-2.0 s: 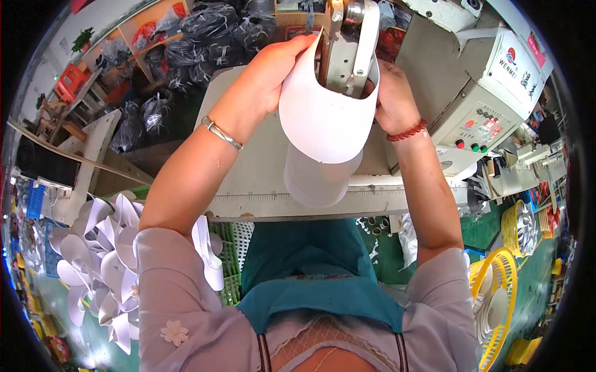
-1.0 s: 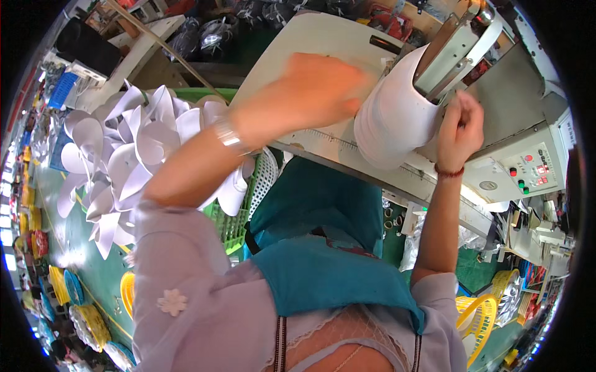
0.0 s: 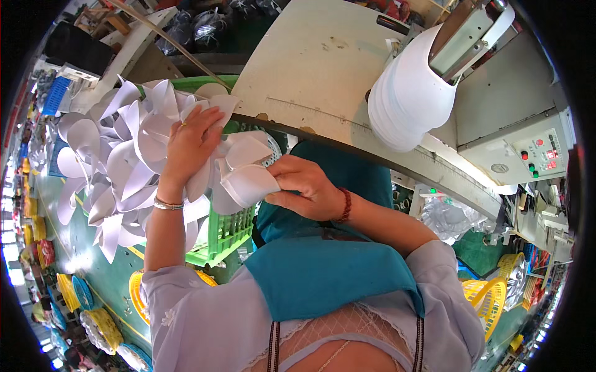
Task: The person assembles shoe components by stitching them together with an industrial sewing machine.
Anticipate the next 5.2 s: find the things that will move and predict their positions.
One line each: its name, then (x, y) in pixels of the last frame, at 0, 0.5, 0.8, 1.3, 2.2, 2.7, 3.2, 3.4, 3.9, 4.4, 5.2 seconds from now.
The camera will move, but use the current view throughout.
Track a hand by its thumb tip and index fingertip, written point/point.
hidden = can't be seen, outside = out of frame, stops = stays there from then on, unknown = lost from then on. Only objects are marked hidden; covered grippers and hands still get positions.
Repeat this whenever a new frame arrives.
white shoe upper: (248, 184) (344, 203) (363, 204) (364, 175) (431, 135) (481, 101) (485, 43) (486, 37) (478, 30) (476, 28) (471, 27)
left hand: (215, 128)/(220, 116) (212, 122)/(217, 106) (216, 118)/(219, 107) (248, 116)/(245, 87) (415, 157)/(420, 138) (469, 73)/(470, 80) outside (483, 1)/(477, 6) outside outside outside
right hand: (270, 201)/(268, 189) (408, 224)/(400, 216) (435, 226)/(425, 221) (427, 184)/(409, 187) (440, 159)/(437, 136) (508, 104)/(482, 80) (523, 47)/(511, 42) (520, 38)/(514, 42) unknown

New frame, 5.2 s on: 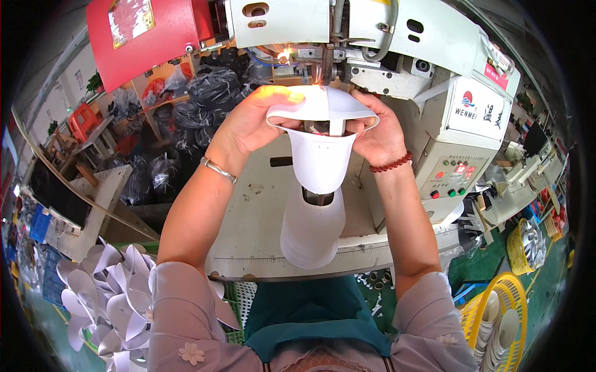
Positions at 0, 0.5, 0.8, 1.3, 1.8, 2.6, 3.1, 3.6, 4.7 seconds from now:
white shoe upper: (322, 142) (318, 148) (320, 161) (320, 167) (320, 195) (309, 220) stops
white shoe upper: hidden hidden hidden hidden hidden (207, 294) (204, 292) (232, 304) (249, 308)
left hand: (289, 94)/(305, 93) (292, 90)/(295, 106) (292, 104)/(296, 116) (297, 120)/(311, 131) (302, 132)/(309, 135) (209, 228)/(207, 222) (174, 267)/(178, 263) (186, 273)/(187, 265) (196, 283)/(197, 277)
right hand: (357, 95)/(356, 96) (355, 99)/(353, 108) (354, 111)/(340, 110) (347, 128)/(333, 140) (346, 137)/(332, 143) (337, 213)/(337, 203) (200, 280)/(205, 264) (253, 304)/(250, 296) (277, 312)/(275, 307)

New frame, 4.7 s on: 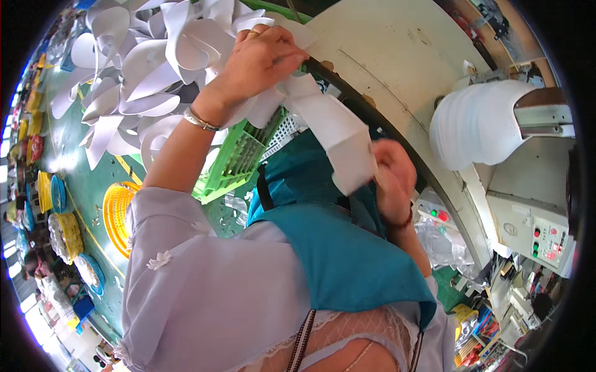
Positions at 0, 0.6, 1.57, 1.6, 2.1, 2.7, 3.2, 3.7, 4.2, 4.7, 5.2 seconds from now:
white shoe upper: (335, 135) (317, 134) (444, 164) (448, 171) (563, 152) hidden hidden hidden (558, 114) (556, 111) (549, 112)
left hand: (290, 61)/(296, 55) (298, 79)/(294, 73) (439, 159)/(448, 157) (450, 160)/(460, 161) unknown
right hand: (370, 169)/(373, 161) (337, 173)/(339, 166) (474, 199)/(471, 166) (489, 194)/(484, 154) unknown

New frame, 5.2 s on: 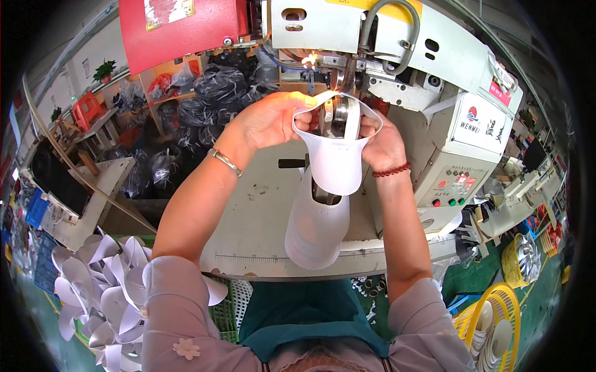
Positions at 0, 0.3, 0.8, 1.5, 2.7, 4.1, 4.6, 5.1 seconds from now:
white shoe upper: (335, 151) (333, 165) (330, 177) (326, 171) (318, 167) (317, 169) (317, 169) (325, 167)
left hand: (309, 98)/(314, 105) (306, 108)/(312, 117) (298, 123)/(312, 134) (305, 161)/(308, 154) (309, 183)/(321, 182) (318, 188)/(325, 196) (318, 189)/(326, 194) (301, 193)/(307, 186)
right hand: (368, 108)/(361, 108) (361, 120)/(348, 118) (356, 128)/(339, 134) (360, 149)/(348, 139) (356, 186)/(355, 183) (345, 166)/(358, 168) (353, 173)/(358, 169) (344, 174)/(357, 164)

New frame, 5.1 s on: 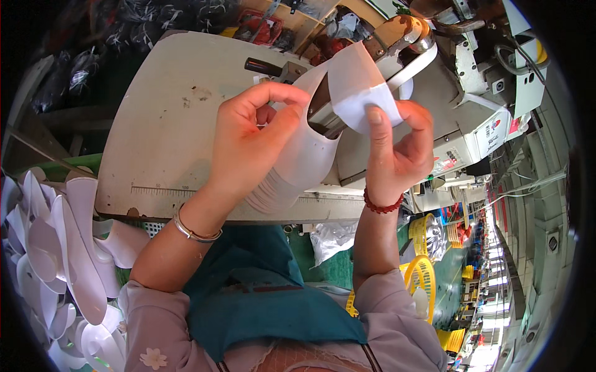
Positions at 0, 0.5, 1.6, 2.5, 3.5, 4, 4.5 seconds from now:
white shoe upper: (361, 91) (339, 87) (312, 135) (306, 148) (313, 152) stops
white shoe upper: hidden hidden hidden hidden (75, 270) (79, 297) hidden
left hand: (302, 112)/(311, 104) (320, 101)/(307, 68) (337, 60)/(328, 48) (313, 72)/(318, 62) (61, 242)/(49, 224) (55, 308)/(47, 294) unknown
right hand: (373, 110)/(395, 106) (355, 126)/(383, 101) (386, 119)/(374, 107) (346, 116)/(352, 93) (160, 258)/(142, 256) (98, 239)/(81, 223) (108, 236)/(93, 224)

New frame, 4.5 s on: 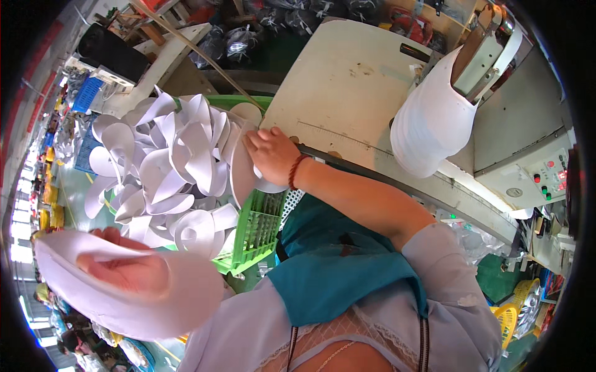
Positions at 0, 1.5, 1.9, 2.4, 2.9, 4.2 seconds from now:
white shoe upper: (130, 290) (496, 74) (491, 61) (488, 63) (483, 59) (468, 71)
left hand: (110, 199)/(115, 183) (489, 38)/(479, 32) (484, 19)/(480, 17) (481, 8)/(483, 12) (474, 1)/(482, 8) outside/(468, 12)
right hand: (259, 155)/(249, 142) (531, 77)/(524, 69) (528, 59)/(523, 53) (528, 51)/(523, 48) (520, 47)/(514, 42) (504, 52)/(498, 44)

